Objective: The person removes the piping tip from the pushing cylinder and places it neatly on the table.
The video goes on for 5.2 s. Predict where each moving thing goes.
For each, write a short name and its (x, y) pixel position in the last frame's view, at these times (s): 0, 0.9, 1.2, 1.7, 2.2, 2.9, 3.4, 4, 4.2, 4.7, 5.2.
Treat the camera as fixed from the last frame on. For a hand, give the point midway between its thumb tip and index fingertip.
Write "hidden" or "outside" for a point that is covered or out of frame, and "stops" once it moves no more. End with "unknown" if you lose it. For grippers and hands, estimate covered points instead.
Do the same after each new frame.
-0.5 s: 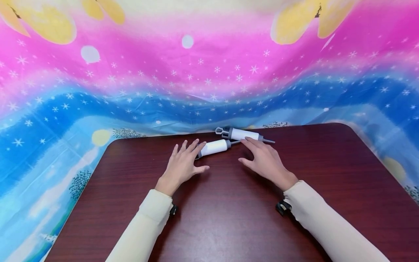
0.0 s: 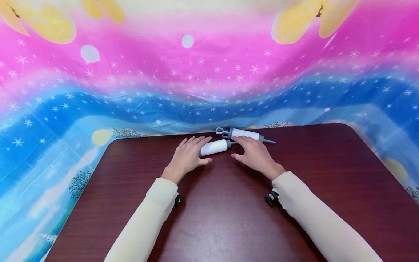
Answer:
white icing syringe cylinder with plunger: (210, 148) (212, 148) (212, 148) (212, 149) (213, 149) (215, 152) (218, 154) stops
grey screw collar ring: (228, 144) (228, 145) (229, 144) (229, 146) (232, 147) (237, 149) (242, 151) stops
long thin grey piping tip: (234, 143) hidden hidden hidden hidden hidden (249, 151) (252, 153) stops
left hand: (213, 149) (218, 147) (218, 147) (218, 148) (219, 149) (223, 152) (226, 154) stops
right hand: (234, 147) (227, 145) (227, 145) (227, 146) (228, 149) (232, 152) (236, 154) (239, 155) (240, 154) stops

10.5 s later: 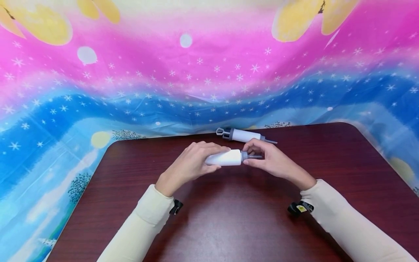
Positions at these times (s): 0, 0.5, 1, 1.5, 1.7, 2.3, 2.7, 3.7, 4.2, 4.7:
white icing syringe cylinder with plunger: (217, 159) (218, 158) (218, 158) (218, 157) (218, 156) (214, 155) (206, 153) (197, 153) stops
left hand: (227, 159) (227, 160) (227, 160) (227, 159) (227, 159) (222, 158) (214, 154) (202, 154) stops

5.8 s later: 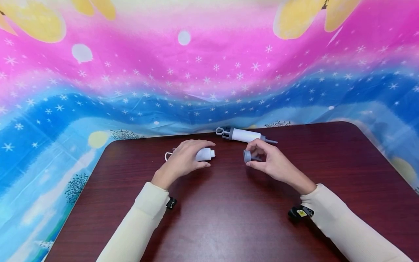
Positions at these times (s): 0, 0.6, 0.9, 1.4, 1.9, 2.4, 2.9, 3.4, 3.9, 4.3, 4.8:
left hand: (214, 155) (230, 157) (239, 158) (244, 159) (245, 159) (246, 159) (246, 159) (245, 159) (245, 157) stops

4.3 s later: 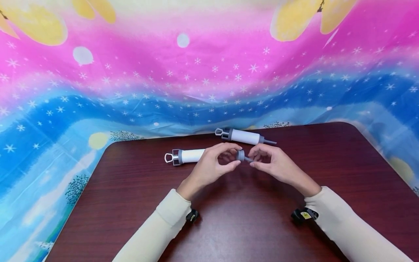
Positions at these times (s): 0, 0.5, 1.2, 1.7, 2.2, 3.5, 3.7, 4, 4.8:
long thin grey piping tip: (248, 159) (248, 159) (248, 159) (247, 160) (247, 162) (245, 162) (245, 162) (245, 161) (239, 160)

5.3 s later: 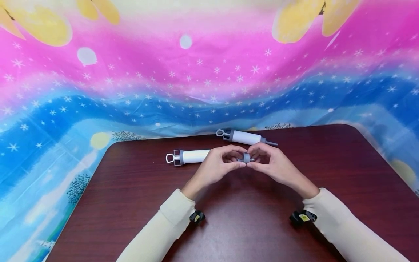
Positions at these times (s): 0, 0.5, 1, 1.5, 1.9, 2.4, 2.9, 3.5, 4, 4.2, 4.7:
grey screw collar ring: (246, 158) (248, 157) (250, 156) (254, 153) (257, 151) stops
long thin grey piping tip: (241, 160) (240, 159) (237, 157) (234, 153) (235, 152) (239, 153) (240, 153) (241, 155) (243, 156) stops
left hand: (249, 158) (246, 157) (239, 154) (235, 150) (237, 150) (240, 151) (241, 152) (243, 154) (244, 155) stops
right hand: (249, 160) (251, 159) (253, 157) (258, 153) (261, 152) (262, 152) stops

